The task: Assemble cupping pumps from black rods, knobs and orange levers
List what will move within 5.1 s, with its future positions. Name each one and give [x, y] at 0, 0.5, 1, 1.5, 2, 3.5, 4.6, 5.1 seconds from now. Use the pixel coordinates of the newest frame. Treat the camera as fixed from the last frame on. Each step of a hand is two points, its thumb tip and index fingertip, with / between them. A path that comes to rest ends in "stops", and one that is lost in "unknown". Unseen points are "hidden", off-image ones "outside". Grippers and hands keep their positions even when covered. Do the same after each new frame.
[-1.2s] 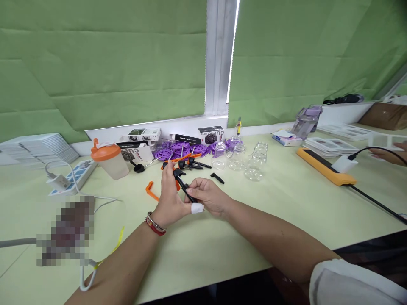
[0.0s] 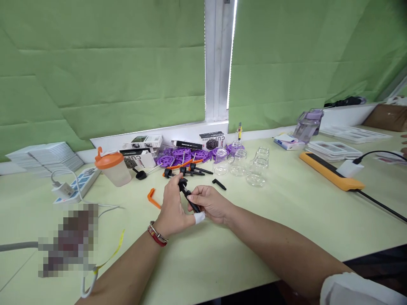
black pump assembly with orange lever: [185, 190] [184, 189] [185, 190] [185, 192] [186, 194] [186, 194] [187, 213] [187, 213]
left hand: [199, 212]/[185, 174] [198, 209]/[184, 178] [198, 210]/[186, 180] [202, 209]/[188, 180] [206, 213]/[188, 180] [200, 214]/[188, 181] [188, 195]/[194, 199] [188, 194]/[197, 199]
right hand: [187, 197]/[193, 198] [188, 195]/[193, 197] [190, 199]/[193, 196] [188, 201]/[192, 197] [188, 201]/[191, 197] [189, 194]/[193, 199] [198, 201]/[196, 202] [196, 197]/[196, 196]

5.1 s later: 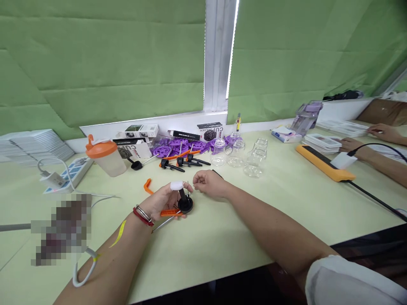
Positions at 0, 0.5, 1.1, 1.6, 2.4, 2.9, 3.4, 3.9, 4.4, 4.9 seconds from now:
left hand: [185, 184]/[194, 189] [187, 184]/[193, 194] [188, 188]/[190, 200] [188, 188]/[190, 199] [187, 187]/[192, 197] [187, 185]/[192, 198] [186, 185]/[194, 195] stops
right hand: [194, 188]/[193, 187] [189, 195]/[189, 192] [186, 202]/[190, 196] [186, 202]/[189, 197] [187, 208]/[189, 196] [188, 205]/[191, 195] stops

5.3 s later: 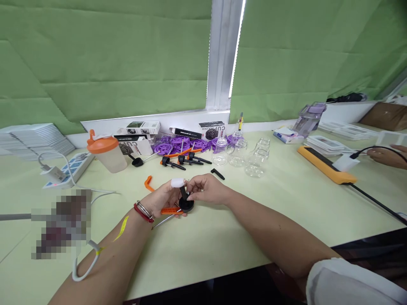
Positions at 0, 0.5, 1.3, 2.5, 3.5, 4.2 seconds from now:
black pump assembly with orange lever: [186, 202] [185, 203] [185, 203] [185, 198] [174, 187] [145, 162]
left hand: [187, 181]/[196, 191] [186, 181]/[195, 192] [186, 180]/[196, 192] [179, 174]/[194, 190] [179, 171]/[179, 175] [142, 153]/[143, 155]
right hand: [188, 201]/[190, 195] [188, 202]/[189, 195] [186, 201]/[188, 195] [186, 192]/[189, 185] [197, 177]/[201, 183] [198, 175]/[197, 170]

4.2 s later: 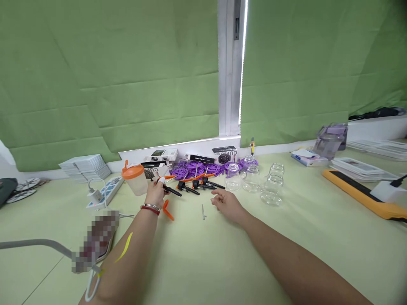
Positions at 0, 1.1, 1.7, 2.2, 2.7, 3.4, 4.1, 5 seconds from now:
black knob with metal rod: hidden hidden hidden [168, 185] [205, 211] [162, 198] [164, 204] [190, 203]
orange L-shaped lever: [167, 210] [167, 210] [167, 210] [167, 210] [167, 210] [167, 210] [171, 218] [202, 212]
left hand: [163, 178]/[164, 179] [159, 188]/[163, 183] [156, 191]/[157, 190] [169, 185]/[169, 181] [203, 202]/[205, 201] [172, 195]/[169, 197] [175, 203]/[171, 205] [201, 206]/[200, 195]
right hand: [212, 200]/[211, 195] [211, 204]/[208, 202] [211, 205]/[209, 203] [210, 204]/[207, 199] [202, 206]/[202, 200] [203, 208]/[196, 205] [201, 215]/[194, 214] [198, 204]/[198, 210]

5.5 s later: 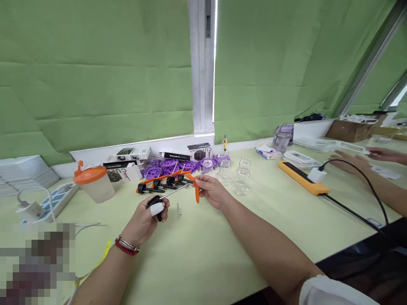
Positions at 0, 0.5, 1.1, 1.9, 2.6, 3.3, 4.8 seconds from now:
black knob with metal rod: [155, 203] [159, 207] [165, 210] [170, 219] [157, 208] [155, 204] [179, 220]
orange L-shaped lever: [195, 184] [192, 190] [183, 199] [171, 212] [163, 200] [160, 198] [186, 216]
thin metal pin: [179, 210] [179, 210] [179, 210] [179, 210] [179, 210] hidden [182, 199]
left hand: [166, 203]/[165, 202] [172, 211]/[171, 206] [180, 216]/[176, 209] [168, 201]/[179, 213] [156, 195]/[160, 203] [154, 193]/[157, 202] [180, 202]/[182, 219]
right hand: [195, 181]/[194, 180] [193, 189]/[192, 185] [187, 202]/[187, 195] [177, 217]/[175, 213] [191, 189]/[187, 192] [176, 224]/[180, 227] [184, 191]/[187, 189]

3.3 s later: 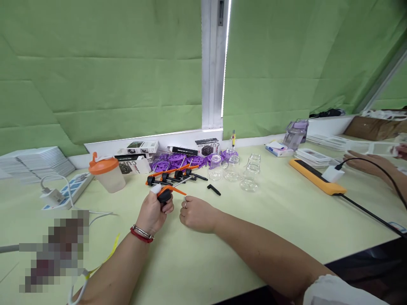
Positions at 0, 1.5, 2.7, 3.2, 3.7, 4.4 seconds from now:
black knob with metal rod: [165, 196] [188, 212] [174, 195] [176, 203] [173, 201] [170, 197]
orange L-shaped lever: [171, 189] [196, 208] [175, 185] [178, 188] [174, 186] [174, 186]
black L-shaped rod: [214, 189] [214, 189] [214, 189] [214, 189] [203, 190] [191, 200]
thin metal pin: hidden [192, 192] [181, 174] [177, 178] [171, 177] [171, 178]
left hand: [163, 185]/[166, 194] [189, 195]/[191, 211] [169, 186]/[179, 187] [181, 191]/[179, 198] [180, 191]/[175, 194] [181, 193]/[176, 193]
right hand: [184, 216]/[188, 219] [193, 184]/[196, 183] [179, 206]/[183, 212] [184, 207]/[188, 211] [205, 194]/[205, 193] [194, 203]/[193, 202]

